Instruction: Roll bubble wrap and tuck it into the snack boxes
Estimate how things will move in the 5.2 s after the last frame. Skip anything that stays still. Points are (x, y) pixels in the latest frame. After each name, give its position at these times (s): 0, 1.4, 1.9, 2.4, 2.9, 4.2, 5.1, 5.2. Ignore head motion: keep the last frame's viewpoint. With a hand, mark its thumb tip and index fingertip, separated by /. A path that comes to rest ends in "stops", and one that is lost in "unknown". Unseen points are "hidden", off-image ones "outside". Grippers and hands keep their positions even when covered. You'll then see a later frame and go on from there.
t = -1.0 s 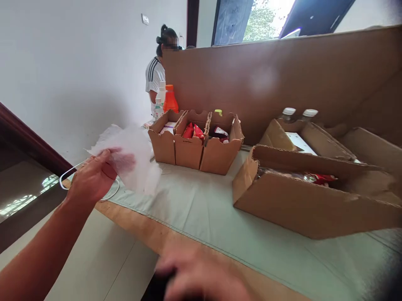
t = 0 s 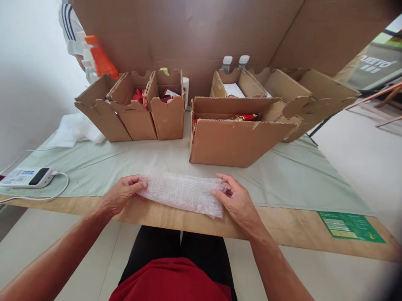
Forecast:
clear bubble wrap strip: (182, 192) (189, 189) (188, 190) (174, 195) (171, 188) (166, 179) (176, 191) (178, 190)
left hand: (151, 183)/(150, 184) (179, 208)/(184, 189) (153, 183)/(149, 177) (151, 162)/(150, 153) (154, 223)/(164, 204) (159, 205)/(164, 201) (162, 199)/(166, 194) (165, 194)/(167, 190)
right hand: (213, 188)/(213, 175) (208, 211)/(202, 199) (221, 187)/(220, 186) (205, 222)/(202, 200) (185, 210)/(178, 209) (182, 205)/(169, 201) (186, 201)/(178, 195) (186, 201)/(180, 193)

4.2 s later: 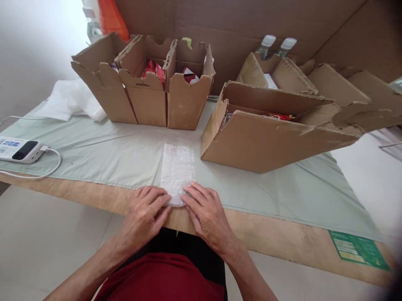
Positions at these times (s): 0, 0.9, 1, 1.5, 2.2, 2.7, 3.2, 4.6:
clear bubble wrap strip: (178, 176) (188, 191) (190, 190) (188, 203) (218, 225) (246, 237) outside (304, 202)
cardboard box with rice cracker bag: (270, 130) (270, 130) (270, 130) (270, 130) (270, 130) (270, 130) (273, 145) (257, 177)
left hand: (166, 203)/(172, 200) (171, 197)/(175, 192) (174, 192)/(176, 188) (179, 206)/(177, 185) (198, 231)/(206, 213) (236, 130)/(247, 99) (223, 158)/(240, 153) (213, 193)/(199, 164)
right hand: (193, 208)/(179, 201) (199, 205)/(191, 196) (199, 205)/(193, 195) (198, 207)/(192, 201) (229, 226)/(229, 212) (270, 240)/(264, 232) outside (294, 210)/(296, 197)

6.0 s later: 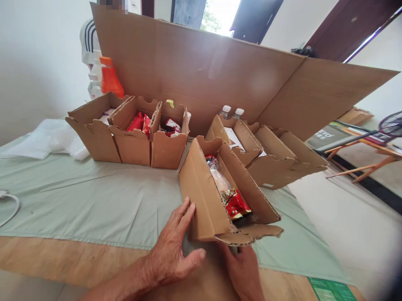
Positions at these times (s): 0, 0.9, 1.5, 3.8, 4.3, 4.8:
cardboard box with rice cracker bag: (220, 194) (213, 182) (202, 152) (201, 131) stops
cardboard box with dark red pouch: (170, 136) (170, 136) (170, 136) (170, 136) (182, 197) (204, 198)
left hand: (200, 251)/(193, 205) (182, 223)/(185, 201) (179, 217)/(183, 204) unknown
right hand: (220, 234)/(222, 231) (217, 224)/(216, 227) (200, 201)/(201, 185) (176, 144)/(173, 139) (219, 220)/(211, 217) (240, 257)/(240, 232)

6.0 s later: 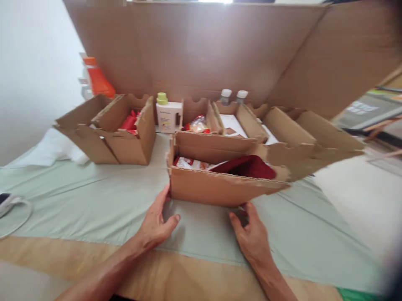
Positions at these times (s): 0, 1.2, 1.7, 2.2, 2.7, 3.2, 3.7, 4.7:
clear bubble wrap strip: hidden (39, 151) (123, 221) (136, 214) (161, 235) (158, 234) (158, 234) (140, 239)
left hand: (177, 214)/(172, 183) (52, 166)/(51, 167) (143, 298)/(151, 277) (104, 208)/(101, 199) (84, 219)/(86, 214) (101, 226)/(97, 207) (140, 236)/(146, 220) (135, 173)/(137, 166)
right hand: (233, 212)/(238, 201) (231, 205)/(238, 201) (231, 247)/(231, 231) (139, 245)/(140, 224) (242, 269)/(241, 263) (235, 260)/(233, 243) (228, 252)/(228, 234) outside/(147, 263)

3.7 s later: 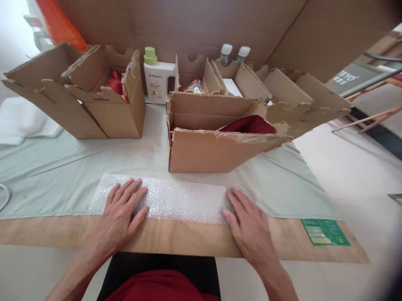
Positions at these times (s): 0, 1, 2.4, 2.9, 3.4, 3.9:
clear bubble wrap strip: (162, 199) (143, 207) (135, 180) (130, 184) (124, 193) (126, 197)
left hand: (143, 204)/(147, 190) (128, 145)/(129, 138) (119, 199)/(110, 178) (120, 226)/(120, 206) (118, 217)/(118, 203) (115, 213)/(115, 199)
right hand: (226, 206)/(224, 192) (164, 261)/(153, 224) (162, 233)/(153, 217) (150, 212)/(138, 213) (148, 219)/(136, 213) (144, 220)/(134, 209)

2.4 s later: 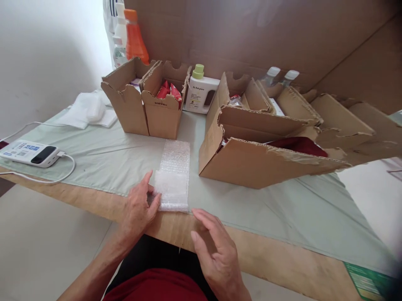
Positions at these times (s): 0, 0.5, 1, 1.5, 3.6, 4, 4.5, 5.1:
clear bubble wrap strip: (174, 177) (173, 180) (166, 186) (167, 191) hidden (258, 157) (204, 138) (204, 138)
cardboard box with dark red pouch: (267, 150) (267, 150) (267, 150) (267, 150) (268, 160) (263, 158) (273, 151) (283, 189)
left hand: (157, 191)/(153, 171) (158, 215)/(163, 197) (157, 207)/(158, 194) (154, 203)/(156, 190) (226, 177)/(239, 177) (222, 179)/(239, 177) (222, 180)/(234, 158) (233, 213)/(213, 172)
right hand: (197, 232)/(192, 214) (185, 210)/(174, 208) (181, 216)/(172, 207) (179, 215)/(172, 203) unknown

